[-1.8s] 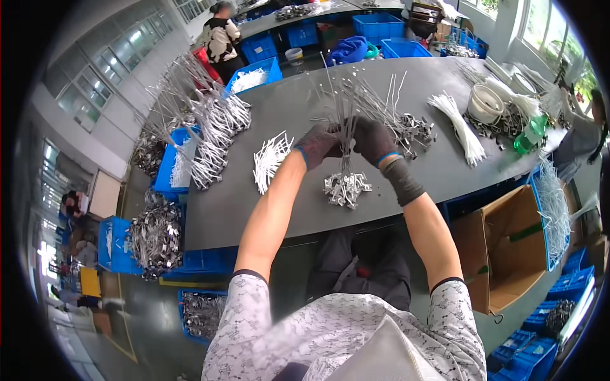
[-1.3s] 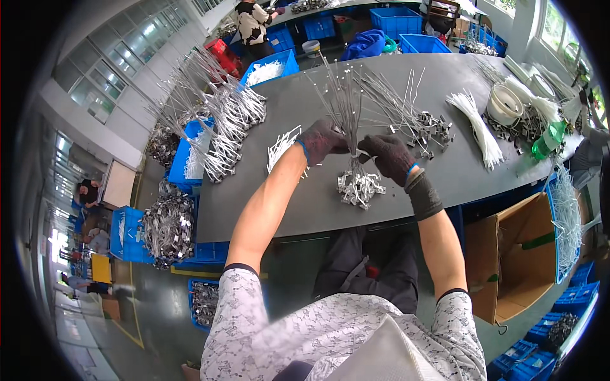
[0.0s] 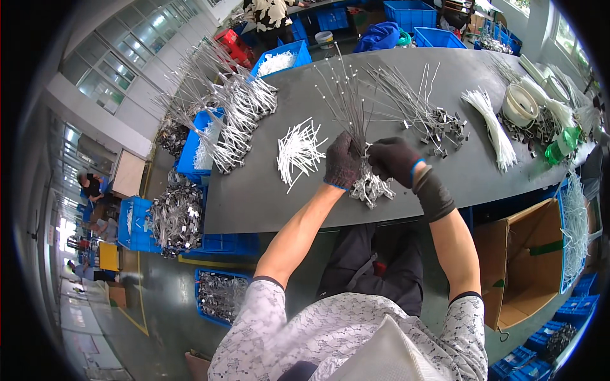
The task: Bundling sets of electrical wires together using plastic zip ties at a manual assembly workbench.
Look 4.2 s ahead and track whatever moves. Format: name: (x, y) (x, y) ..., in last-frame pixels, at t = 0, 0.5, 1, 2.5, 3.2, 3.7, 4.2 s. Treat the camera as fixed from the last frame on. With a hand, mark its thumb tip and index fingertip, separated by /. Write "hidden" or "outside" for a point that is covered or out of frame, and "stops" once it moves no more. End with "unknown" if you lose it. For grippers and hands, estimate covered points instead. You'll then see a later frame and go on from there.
bundle of sleeved wires with metal ends: (361, 145) (362, 145) (361, 147) (226, 189) (204, 151) (228, 100) (237, 101)
left hand: (356, 142)/(354, 143) (355, 141)/(356, 142) (346, 142)/(349, 156) (128, 145)/(164, 139) (154, 119)/(181, 111) (216, 68)/(223, 71) (281, 176)/(276, 183)
right hand: (374, 150)/(376, 154) (375, 148)/(376, 145) (378, 152)/(381, 150) (423, 237)/(422, 231) (363, 177)/(365, 171) stops

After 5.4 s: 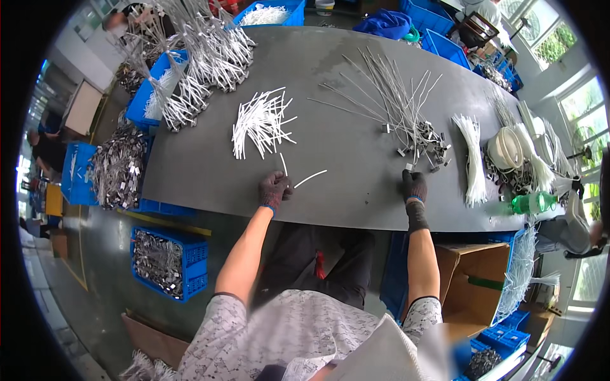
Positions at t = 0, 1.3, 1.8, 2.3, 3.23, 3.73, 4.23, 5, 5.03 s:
single wire with metal end: (412, 152) (367, 237) (385, 161) (329, 128) (325, 119) (330, 131) stops
single wire with metal end: hidden hidden hidden hidden hidden hidden (399, 167) (393, 243) (392, 242)
short white sleeve tube: (283, 164) (314, 148) (383, 221) (334, 182) (331, 178) (336, 175) stops
short white sleeve tube: (311, 178) (311, 178) (311, 178) (311, 178) (311, 178) (311, 178) (291, 155) (288, 167) (289, 169)
left hand: (288, 179)/(288, 177) (333, 171)/(335, 169) (385, 235)/(379, 236) (341, 199)/(335, 202) (334, 196)/(329, 201) (326, 185)/(321, 183) (286, 174)/(281, 172) (291, 177)/(291, 178) (295, 179)/(295, 179)
right hand: (405, 172)/(410, 177) (379, 298)/(380, 295) (384, 256)/(385, 245) (368, 168)/(389, 150) (399, 103)/(407, 104) (395, 155)/(408, 154) (392, 199)/(396, 199) (383, 297)/(385, 297) (382, 298)/(384, 298)

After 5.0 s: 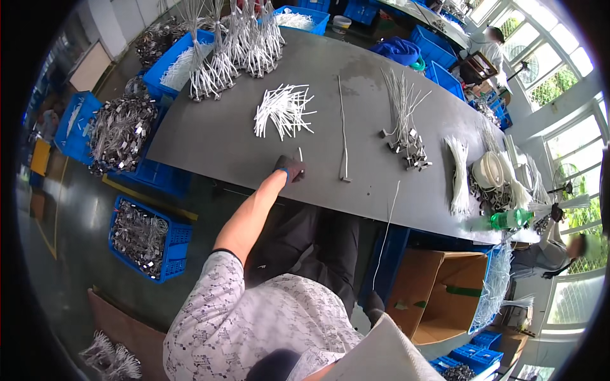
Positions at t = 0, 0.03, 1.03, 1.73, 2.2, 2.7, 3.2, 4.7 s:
single wire with metal end: (385, 238) (384, 237) (372, 211) (393, 161) (353, 121) stops
single wire with metal end: hidden hidden hidden hidden hidden (410, 165) (409, 183) (373, 186)
short white sleeve tube: (300, 154) (301, 156) (370, 156) (378, 199) (347, 165) stops
short white sleeve tube: hidden hidden hidden hidden hidden hidden (298, 146) (365, 160)
left hand: (300, 165)/(300, 165) (305, 166)/(304, 167) (377, 167)/(374, 172) (374, 216)/(370, 216) (340, 153)/(334, 159) (302, 133)/(295, 133) (300, 157)/(302, 158) (372, 166)/(374, 167)
right hand: (369, 293)/(371, 294) (368, 294)/(370, 295) (363, 271)/(361, 268) (385, 215)/(369, 214) (402, 172)/(410, 165) (404, 175)/(411, 171) (386, 238)/(389, 236) (367, 272)/(360, 271)

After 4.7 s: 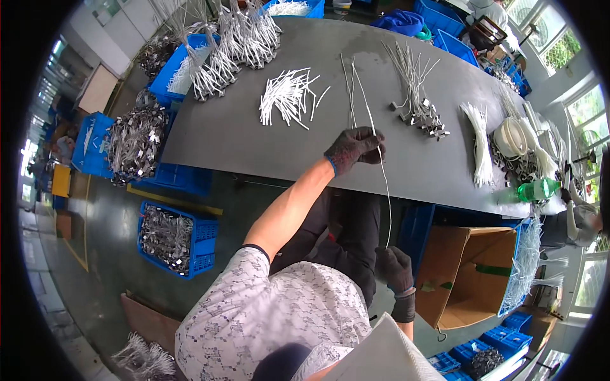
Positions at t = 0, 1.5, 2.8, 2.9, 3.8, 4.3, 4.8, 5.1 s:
single wire with metal end: (381, 160) (371, 91) stops
single wire with metal end: hidden (432, 141) (383, 196) (386, 198) (373, 141) (386, 125) (372, 105) (368, 97)
short white sleeve tube: (375, 135) (373, 118) stops
short white sleeve tube: (323, 96) (324, 93) (348, 106) (363, 110) (356, 110) (393, 170) (371, 136) (363, 120)
left hand: (378, 139)/(381, 141) (316, 106)/(313, 106) (366, 121)/(367, 123) (370, 126)/(371, 129) (363, 119)/(372, 121) (395, 185)/(398, 184) (375, 154)/(373, 160) (338, 126)/(332, 128)
right hand: (385, 253)/(378, 252) (432, 145)/(439, 141) (387, 272)/(387, 269) (385, 272)/(384, 268) (381, 237)/(379, 225) (392, 213)/(393, 208) (407, 161)/(415, 154) (423, 143)/(431, 143)

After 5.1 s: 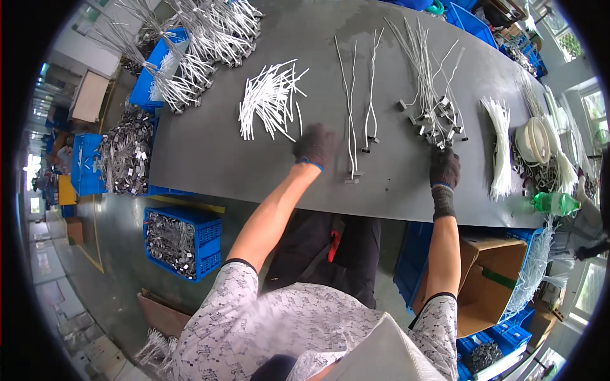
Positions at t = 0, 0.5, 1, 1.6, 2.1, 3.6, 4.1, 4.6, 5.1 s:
bunch of loose wires with metal ends: (429, 95) (429, 114) (425, 118) (428, 114) (423, 110) (426, 98) stops
single wire with metal end: (443, 138) (432, 167) (424, 168) (422, 168) (420, 259) (408, 154) (370, 102) (349, 93) (349, 93)
single wire with metal end: hidden hidden hidden hidden hidden hidden (408, 138) (427, 160) (402, 238)
short white sleeve tube: (299, 117) (300, 118) hidden hidden hidden (392, 218) (358, 136) (335, 142) (335, 142)
short white sleeve tube: hidden hidden hidden hidden hidden (287, 138) (287, 138) (302, 146) (319, 155)
left hand: (333, 136)/(326, 136) (305, 132)/(298, 128) (415, 162)/(412, 163) (432, 144)/(429, 144) (427, 136)/(424, 137) (389, 233)/(390, 229) (351, 157)/(346, 162) (292, 135)/(284, 137) (328, 168)/(329, 168)
right hand: (436, 151)/(445, 150) (423, 189)/(420, 189) (413, 191)/(411, 192) (408, 192)/(405, 193) (384, 318)/(383, 315) (404, 222)/(387, 216) (403, 148)/(410, 148) (413, 191)/(407, 187) (390, 299)/(391, 297)

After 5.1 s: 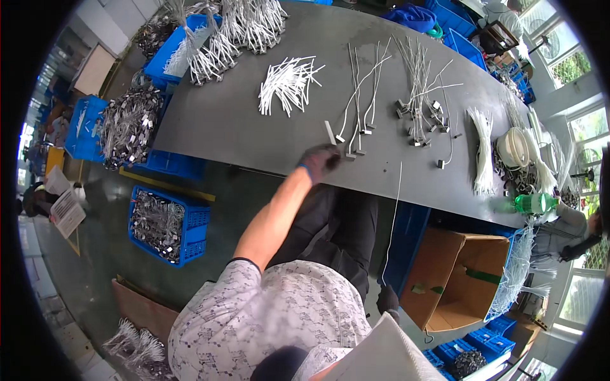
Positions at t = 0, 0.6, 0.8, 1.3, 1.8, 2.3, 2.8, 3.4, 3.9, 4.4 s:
single wire with metal end: (394, 224) (384, 204) (383, 191) (400, 117) (399, 112) (393, 103) stops
single wire with metal end: hidden hidden hidden hidden hidden (420, 133) (416, 162) (386, 187) (387, 198) (376, 123)
short white sleeve tube: (330, 132) (374, 109) (375, 117) (386, 172) (383, 159) (375, 148) (375, 148) hidden hidden hidden
short white sleeve tube: hidden hidden hidden hidden hidden hidden (305, 88) (373, 113) (383, 126) (380, 154)
left hand: (334, 147)/(335, 148) (381, 128)/(381, 131) (387, 143)/(385, 151) (388, 190)/(382, 192) (385, 176)/(381, 179) (324, 84)/(311, 88) (313, 99)/(314, 101) (390, 132)/(392, 135) (396, 149)/(392, 156) (387, 172)/(384, 177)
right hand: (380, 289)/(380, 287) (389, 267)/(389, 267) (384, 256)/(383, 256) (374, 198)/(389, 184) (369, 189)/(386, 172) (413, 143)/(421, 142) (397, 206)/(394, 207) (382, 263)/(382, 262) (378, 263)/(378, 260) (400, 172)/(392, 169)

